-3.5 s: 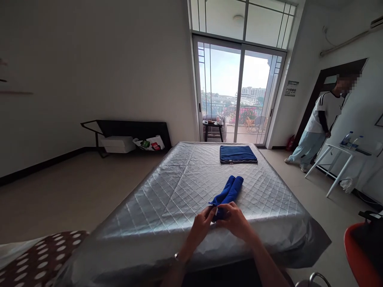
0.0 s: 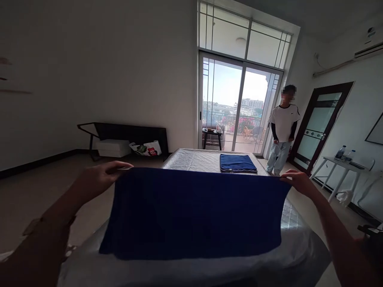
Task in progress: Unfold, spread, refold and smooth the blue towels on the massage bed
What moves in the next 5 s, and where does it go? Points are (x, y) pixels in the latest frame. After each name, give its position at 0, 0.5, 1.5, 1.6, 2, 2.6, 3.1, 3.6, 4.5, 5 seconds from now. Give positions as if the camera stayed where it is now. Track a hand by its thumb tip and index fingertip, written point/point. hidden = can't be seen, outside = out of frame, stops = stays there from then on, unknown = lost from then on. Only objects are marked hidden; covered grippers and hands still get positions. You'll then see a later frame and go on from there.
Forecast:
bright blue towel: (197, 213) (205, 180) (205, 205) stops
right hand: (280, 176)/(279, 178) (268, 187)/(267, 188) (257, 199)/(255, 201) (249, 191)/(247, 190) (241, 188)/(241, 182) (247, 185)/(249, 181) (208, 186)/(209, 180) (232, 187)/(233, 182) (222, 184)/(225, 179) (229, 187)/(232, 181)

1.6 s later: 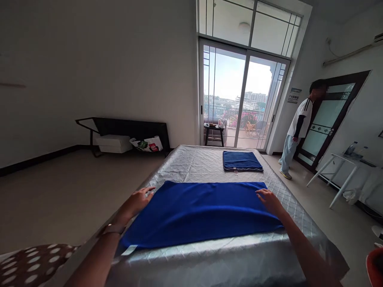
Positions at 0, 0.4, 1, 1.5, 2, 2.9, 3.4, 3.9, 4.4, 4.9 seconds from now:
right hand: (257, 193)/(254, 192) (247, 188)/(246, 182) (254, 186)/(255, 181) (212, 187)/(213, 180) (237, 188)/(239, 182) (227, 185)/(229, 178) (234, 187)/(237, 181) (260, 186)/(263, 181) (204, 190)/(208, 183) (246, 186)/(249, 181)

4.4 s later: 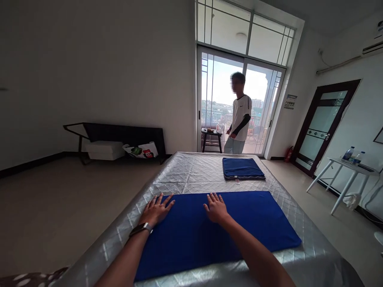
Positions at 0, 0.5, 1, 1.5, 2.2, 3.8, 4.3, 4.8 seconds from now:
left hand: (173, 203)/(170, 194) (173, 202)/(170, 193) (173, 202)/(170, 194) (174, 202)/(171, 193) (173, 202)/(170, 193) (153, 243)/(161, 231) unknown
right hand: (205, 203)/(208, 194) (249, 196)/(252, 190) (259, 194)/(261, 188) (206, 205)/(210, 196) unknown

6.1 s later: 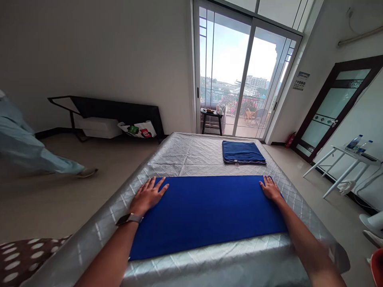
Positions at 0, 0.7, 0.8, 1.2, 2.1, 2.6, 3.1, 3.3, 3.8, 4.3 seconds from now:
bright blue towel: (209, 210) (209, 210) (209, 210) (209, 210) (209, 210) (214, 208) (212, 206) (212, 211) (190, 209) (180, 213)
left hand: (165, 185)/(161, 177) (167, 184)/(163, 176) (167, 184)/(164, 176) (166, 185)/(163, 177) (254, 209)/(253, 205) (299, 230)/(294, 220) (292, 224)/(293, 222) (283, 225)/(286, 218) (165, 219)/(166, 211) (111, 250)/(111, 252)
right hand: (257, 181)/(261, 175) (235, 182)/(235, 173) (228, 183)/(229, 174) (248, 183)/(250, 175) (265, 181)/(267, 175) (270, 176)/(268, 174) (272, 173)/(269, 173) (271, 169)/(267, 168) (190, 158)/(186, 156) (153, 179)/(150, 176)

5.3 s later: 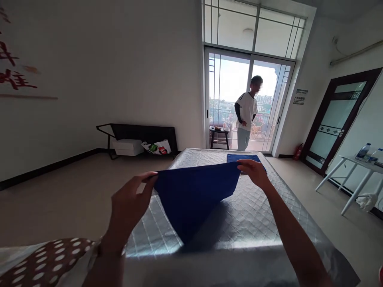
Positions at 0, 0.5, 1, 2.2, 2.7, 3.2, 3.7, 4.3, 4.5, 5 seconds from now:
bright blue towel: (196, 195) (212, 223) (218, 233) (216, 221) (208, 219) (209, 212) (209, 214) (213, 244) (211, 275) (219, 191)
left hand: (152, 176)/(155, 174) (169, 180)/(168, 174) (166, 190)/(164, 182) (173, 229)/(175, 232) (164, 247)/(167, 241) (165, 238)/(166, 234) (160, 229)/(161, 225) (140, 202)/(141, 196) (125, 205)/(124, 203) (187, 155)/(184, 156)
right hand: (237, 166)/(234, 162) (267, 189)/(262, 185) (277, 191)/(273, 189) (216, 199)/(214, 199) (244, 249)/(239, 245) (248, 236)/(242, 239) (254, 235)/(249, 234) (300, 218)/(288, 203) (320, 235)/(304, 213) (263, 163)/(262, 161)

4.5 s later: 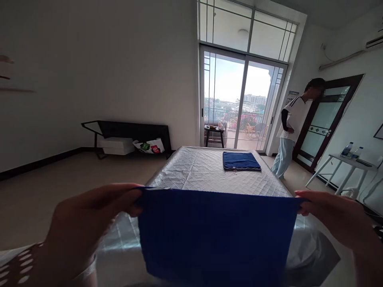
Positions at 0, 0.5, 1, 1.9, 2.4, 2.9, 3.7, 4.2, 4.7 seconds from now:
bright blue towel: (218, 239) (219, 182) (215, 188) (213, 198) stops
left hand: (140, 186)/(136, 187) (188, 148)/(185, 149) (190, 197)/(186, 198) (206, 204)/(208, 202) (208, 207)/(206, 197) unknown
right hand: (304, 206)/(292, 193) (258, 156)/(257, 154) (246, 202)/(240, 202) (233, 201)/(235, 193) (231, 203)/(235, 193) (230, 189)/(233, 183) (230, 190)/(234, 184) (228, 181)/(231, 176) (229, 182)/(231, 177)

